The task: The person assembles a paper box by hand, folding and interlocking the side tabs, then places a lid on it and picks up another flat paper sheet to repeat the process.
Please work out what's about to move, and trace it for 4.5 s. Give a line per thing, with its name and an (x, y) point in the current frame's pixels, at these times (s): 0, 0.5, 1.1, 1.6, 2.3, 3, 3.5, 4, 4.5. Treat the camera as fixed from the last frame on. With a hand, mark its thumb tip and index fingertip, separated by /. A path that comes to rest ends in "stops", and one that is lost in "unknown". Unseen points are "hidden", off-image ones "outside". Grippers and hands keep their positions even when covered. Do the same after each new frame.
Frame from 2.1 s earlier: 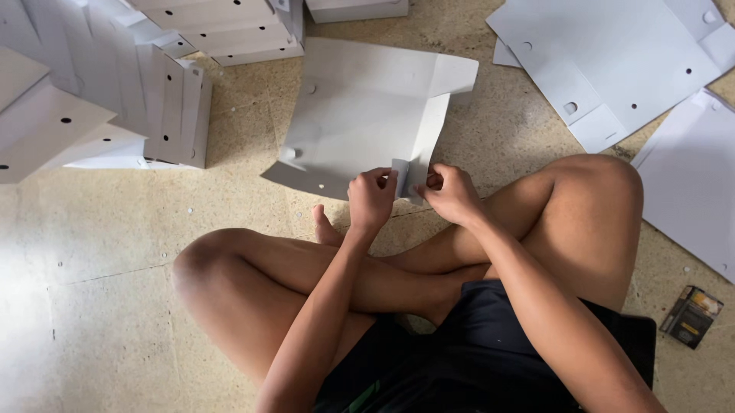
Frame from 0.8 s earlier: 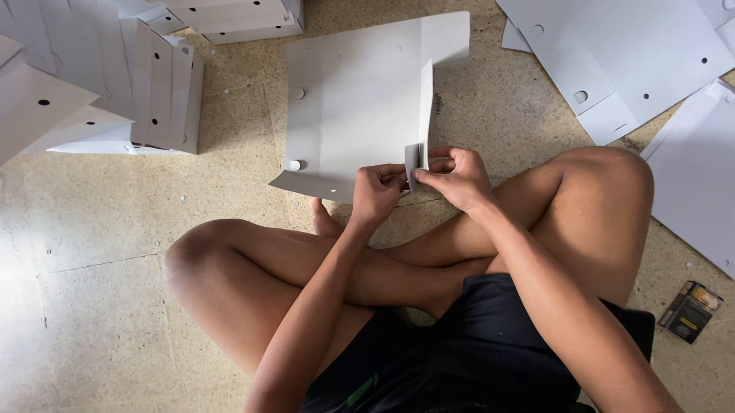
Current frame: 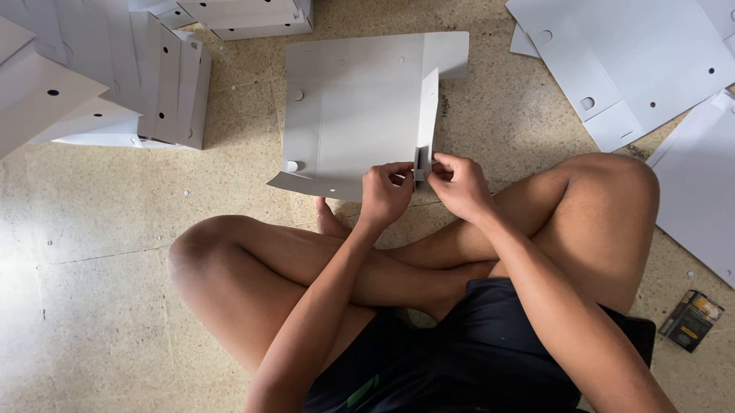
white paper box base: (362, 115) (367, 112) (369, 115) (369, 116) (381, 141) (374, 135) (386, 144) (363, 139) (360, 134)
left hand: (408, 177)/(414, 166) (409, 181)/(417, 168) (406, 175)/(418, 164) (407, 181)/(421, 168) (422, 154)/(413, 130) (465, 106)/(483, 90) (412, 106)/(422, 108) (425, 137)/(421, 103) (431, 139)/(432, 127)
right hand: (422, 175)/(425, 157) (421, 178)/(425, 157) (413, 178)/(427, 161) (420, 190)/(430, 169) (448, 157)/(453, 147) (455, 151)/(454, 142) (460, 147)/(459, 141) (449, 140)/(447, 135) (446, 128)/(447, 139)

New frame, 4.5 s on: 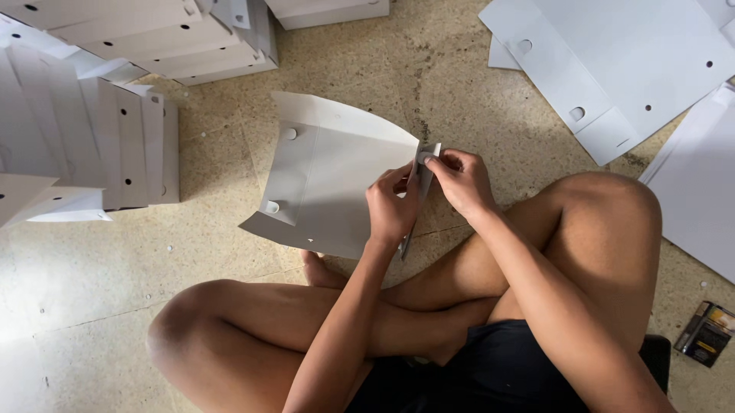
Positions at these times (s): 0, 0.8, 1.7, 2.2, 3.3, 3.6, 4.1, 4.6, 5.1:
white paper box base: (339, 178) (341, 185) (344, 181) (342, 182) (342, 182) (341, 185) (370, 188) (395, 153) (349, 165)
left hand: (414, 177)/(414, 163) (407, 165)/(413, 157) (417, 168)/(418, 163) (401, 159)/(413, 157) (414, 160)/(416, 154) (417, 166)/(423, 163) (438, 241)/(447, 236) (456, 222)/(447, 178) (413, 204)/(427, 198)
right hand: (429, 160)/(432, 171) (416, 163)/(419, 167) (421, 161)/(428, 166) (419, 161)/(418, 166) (415, 163)/(419, 158) (421, 170)/(442, 133) (443, 145)/(445, 133) (463, 152)/(466, 150) (452, 131)/(451, 164)

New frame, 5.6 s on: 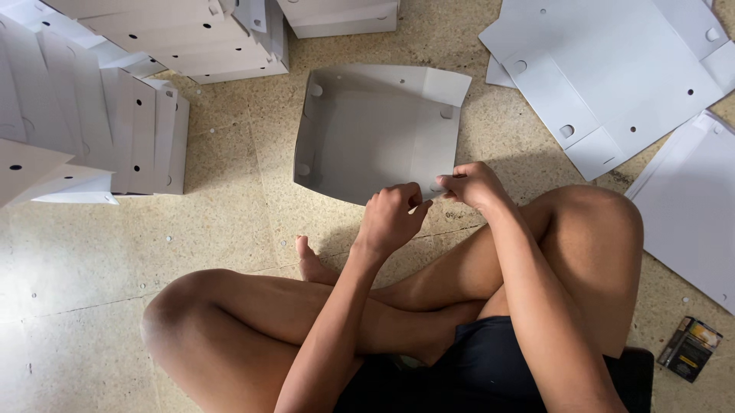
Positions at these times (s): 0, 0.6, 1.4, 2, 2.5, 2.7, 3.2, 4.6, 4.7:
white paper box base: (377, 135) (380, 134) (344, 148) (337, 154) (334, 156) (333, 156) (338, 165) (367, 204) (367, 206)
left hand: (427, 208)/(415, 209) (415, 201)/(408, 204) (409, 184)/(405, 187) (402, 190)/(405, 187) (406, 187)/(403, 179) (406, 186)/(404, 178) (404, 191)/(411, 182) (413, 162)/(413, 155) (417, 165)/(417, 157)
right hand: (443, 182)/(444, 186) (445, 179)/(447, 185) (408, 187)/(412, 174) (410, 193)/(417, 176) (417, 187)/(406, 179) (415, 182)/(407, 173) (416, 176)/(411, 179) (429, 156)/(429, 162) (423, 154)/(423, 165)

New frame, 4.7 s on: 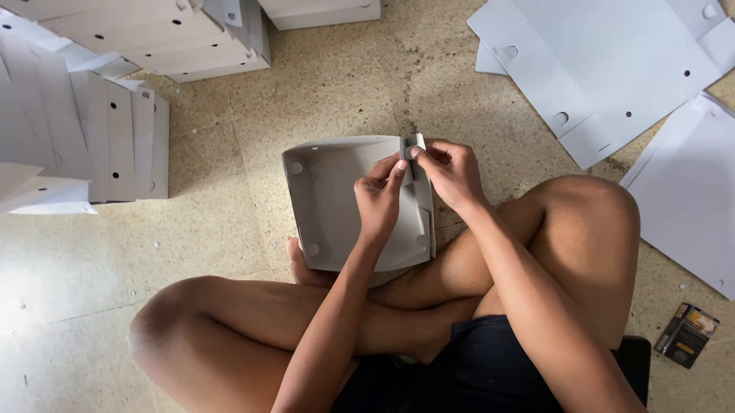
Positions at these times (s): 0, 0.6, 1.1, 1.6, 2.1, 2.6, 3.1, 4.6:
white paper box base: (356, 204) (358, 207) (363, 207) (359, 206) (364, 209) (373, 204) (216, 169) (216, 169)
left hand: (404, 161)/(405, 152) (409, 167)/(403, 156) (416, 167)/(409, 157) (399, 155)/(400, 151) (411, 157)/(408, 148) (330, 156)/(315, 124) (324, 169)/(277, 161) (363, 241)/(345, 197)
right hand: (411, 147)/(412, 159) (407, 158)/(410, 160) (409, 155)/(413, 157) (407, 158)/(407, 156) (411, 169)/(415, 144) (431, 163)/(421, 137) (401, 187)/(453, 133) (651, 234)/(715, 193)

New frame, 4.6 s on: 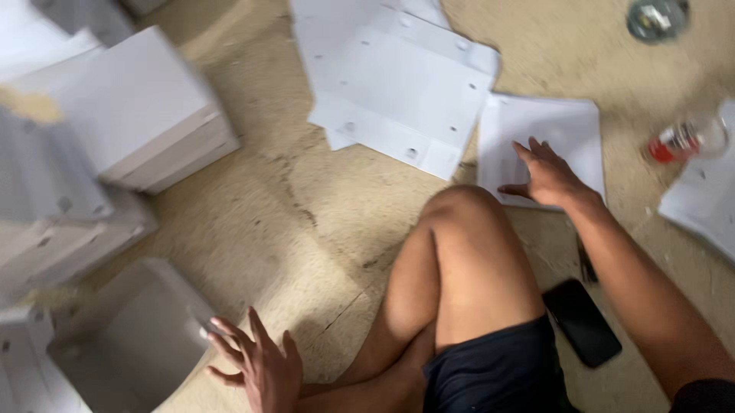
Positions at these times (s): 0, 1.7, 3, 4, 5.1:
white paper box lid: (542, 149) (559, 40) (257, 257) (236, 251) (215, 257)
left hand: (287, 336)/(248, 309) (307, 314)/(300, 282) (298, 310)/(296, 303) (296, 298)/(296, 292) (281, 281)/(278, 275)
right hand: (499, 192)/(516, 142) (606, 14)/(608, 45) (293, 274)/(303, 254) (299, 291)/(294, 281) (292, 272)/(287, 259)

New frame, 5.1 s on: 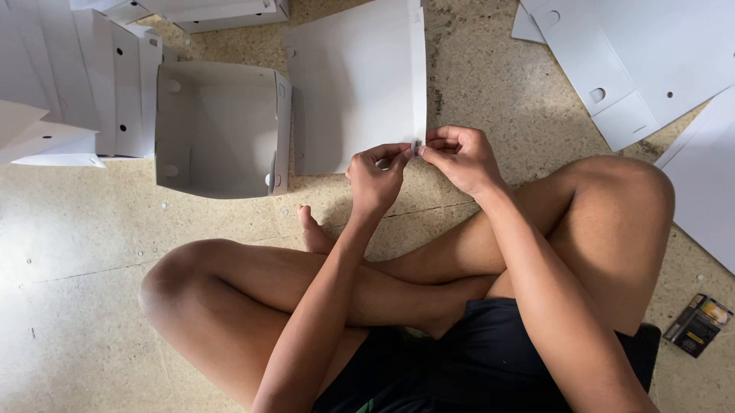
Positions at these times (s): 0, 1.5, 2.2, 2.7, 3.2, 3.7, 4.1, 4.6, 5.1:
white paper box lid: (356, 89) (348, 105) (349, 105) (346, 109) (353, 125) (387, 153) (403, 160) (391, 151) (372, 152)
left hand: (409, 153)/(410, 145) (413, 154)/(415, 147) (414, 155)/(418, 150) (414, 152)/(413, 147) (414, 173)/(410, 158) (430, 145)/(423, 153) (457, 82)/(462, 97) (434, 116)/(418, 95) (427, 113)/(415, 89)
right hand: (419, 152)/(420, 136) (421, 149)/(425, 128) (419, 149)/(427, 132) (422, 151)/(419, 135) (413, 168)/(420, 159) (454, 128)/(446, 134) (452, 126)/(456, 116) (451, 112)/(450, 108) (444, 116)/(444, 112)

